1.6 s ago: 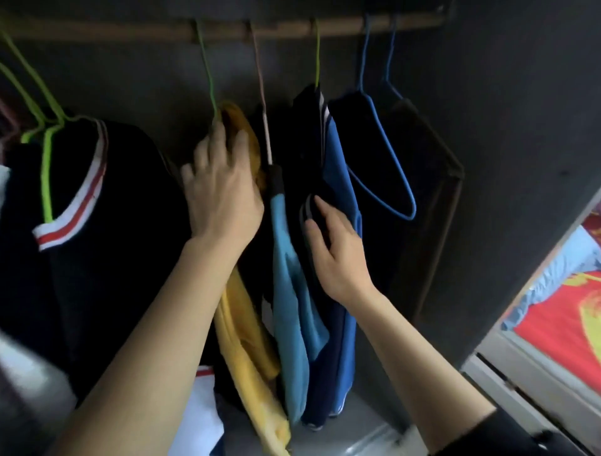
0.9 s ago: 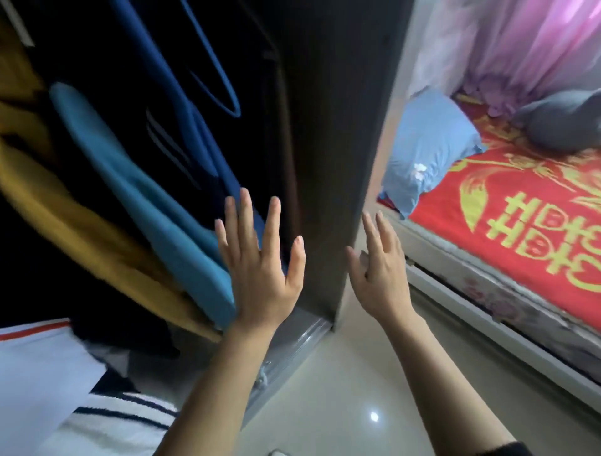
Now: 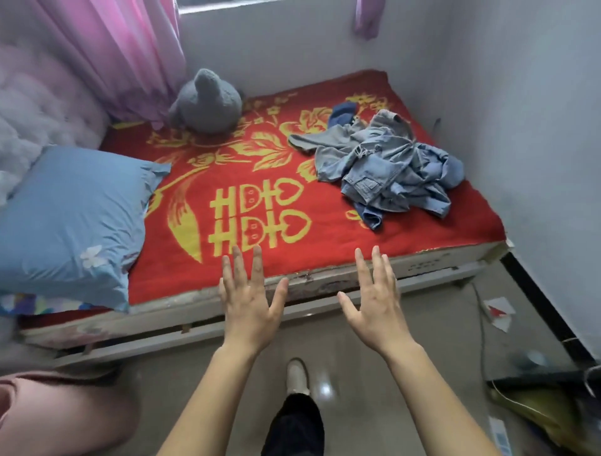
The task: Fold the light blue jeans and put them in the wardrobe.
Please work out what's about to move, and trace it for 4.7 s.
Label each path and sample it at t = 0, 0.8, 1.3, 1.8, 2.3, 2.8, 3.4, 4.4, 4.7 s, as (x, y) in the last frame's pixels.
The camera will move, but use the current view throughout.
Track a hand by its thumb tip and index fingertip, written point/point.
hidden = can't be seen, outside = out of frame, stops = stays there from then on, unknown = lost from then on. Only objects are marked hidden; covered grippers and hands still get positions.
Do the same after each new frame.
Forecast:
light blue ripped jeans: (380, 172) (380, 172) (380, 172) (378, 172) (340, 166) (310, 128) (273, 46) (252, 30) (250, 5)
left hand: (285, 278)/(254, 244) (354, 177)/(341, 156) (347, 187)/(354, 177) (347, 197)/(352, 187) (314, 187)/(309, 183) (286, 158)/(278, 140) outside outside outside
right hand: (340, 292)/(362, 246) (384, 186)/(396, 171) (361, 196)/(368, 186) (366, 193)/(366, 191) (341, 174)/(336, 169) (309, 82)/(306, 73) outside outside outside

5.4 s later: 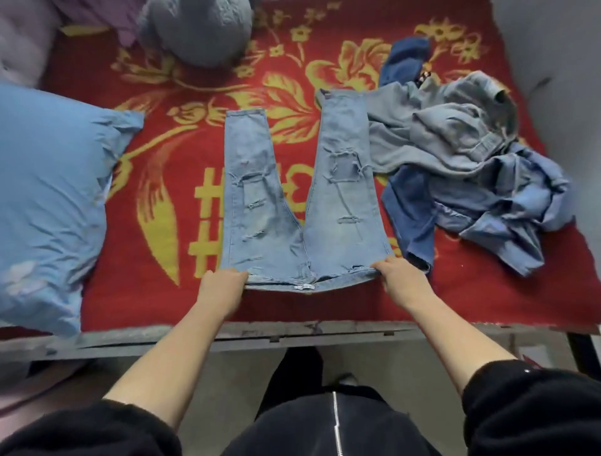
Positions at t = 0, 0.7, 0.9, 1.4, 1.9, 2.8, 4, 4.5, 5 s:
light blue ripped jeans: (302, 221) (309, 262) (308, 263) (308, 275) (302, 271) (267, 260) (266, 236) (268, 230) (262, 225)
left hand: (231, 284)/(243, 277) (289, 334)/(288, 326) (321, 329)/(321, 312) (328, 340)/(324, 331) (328, 315)/(335, 315) (248, 327)/(247, 333) (247, 232)/(243, 233) (246, 235)/(242, 237) (236, 229)/(235, 230)
right hand: (383, 275)/(371, 267) (369, 321)/(372, 310) (375, 289)/(389, 285) (378, 298)/(382, 286) (350, 276)/(344, 265) (231, 273)/(237, 269) (262, 197)/(271, 189) (269, 191)/(272, 189) (254, 181)/(259, 165)

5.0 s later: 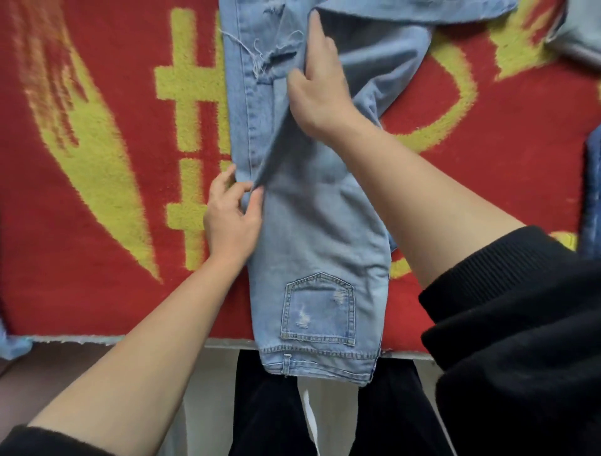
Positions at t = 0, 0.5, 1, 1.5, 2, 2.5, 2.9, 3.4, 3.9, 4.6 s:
light blue ripped jeans: (315, 188) (297, 171) (306, 120) (299, 65) (299, 90) (298, 115) (296, 154) (310, 197) (313, 267) (298, 316)
left hand: (258, 191)/(254, 187) (244, 159)/(226, 155) (259, 55)/outside (260, 33)/outside (253, 37)/outside (250, 37)/outside (214, 60)/(179, 39) (277, 328)/(262, 333) (278, 370)/(273, 379) (233, 366)/(236, 328)
right hand: (304, 73)/(317, 15) (268, 59)/(281, 43) outside/(393, 42) outside outside outside (331, 179)/(356, 135) (367, 312)/(380, 322) (350, 372)/(352, 372) (386, 351)/(383, 313)

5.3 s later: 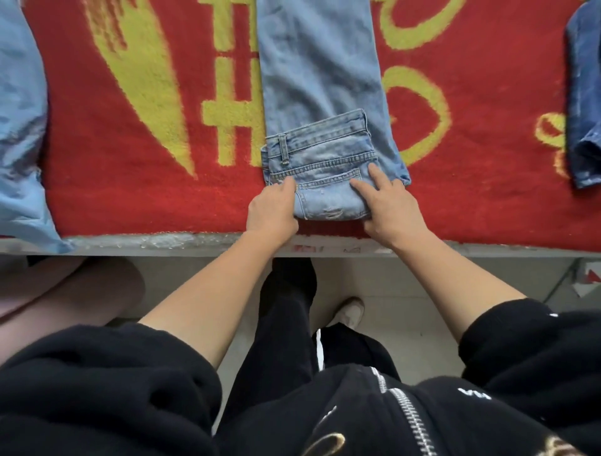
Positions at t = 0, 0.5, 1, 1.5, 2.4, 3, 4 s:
light blue ripped jeans: (324, 132) (332, 192) (324, 144) (325, 137) (310, 20) (314, 45) (341, 222)
left hand: (285, 214)/(289, 187) (273, 245)/(273, 243) (289, 172)/(284, 152) (311, 208)/(291, 157) outside (284, 20)/outside (292, 270)/(297, 235)
right hand: (372, 220)/(357, 181) (396, 231)/(393, 229) (356, 173)/(350, 140) (372, 213)/(348, 149) outside (349, 7)/outside (386, 231)/(390, 207)

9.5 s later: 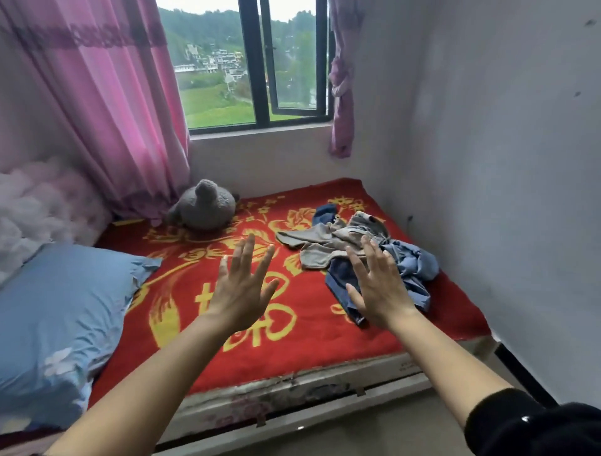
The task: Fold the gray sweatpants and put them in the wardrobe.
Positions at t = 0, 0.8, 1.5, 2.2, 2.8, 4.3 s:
gray sweatpants: (338, 239) (338, 239) (338, 239) (345, 240) (343, 253) (277, 237)
left hand: (277, 280)/(267, 245) (361, 255)/(353, 240) (368, 264)/(366, 253) (363, 253)/(365, 262) (345, 292)/(343, 295) (199, 168)/(199, 158)
right hand: (349, 294)/(353, 252) (410, 265)/(420, 246) (388, 240)/(389, 239) (368, 256)/(370, 264) (351, 267)/(370, 254) (332, 138)/(328, 144)

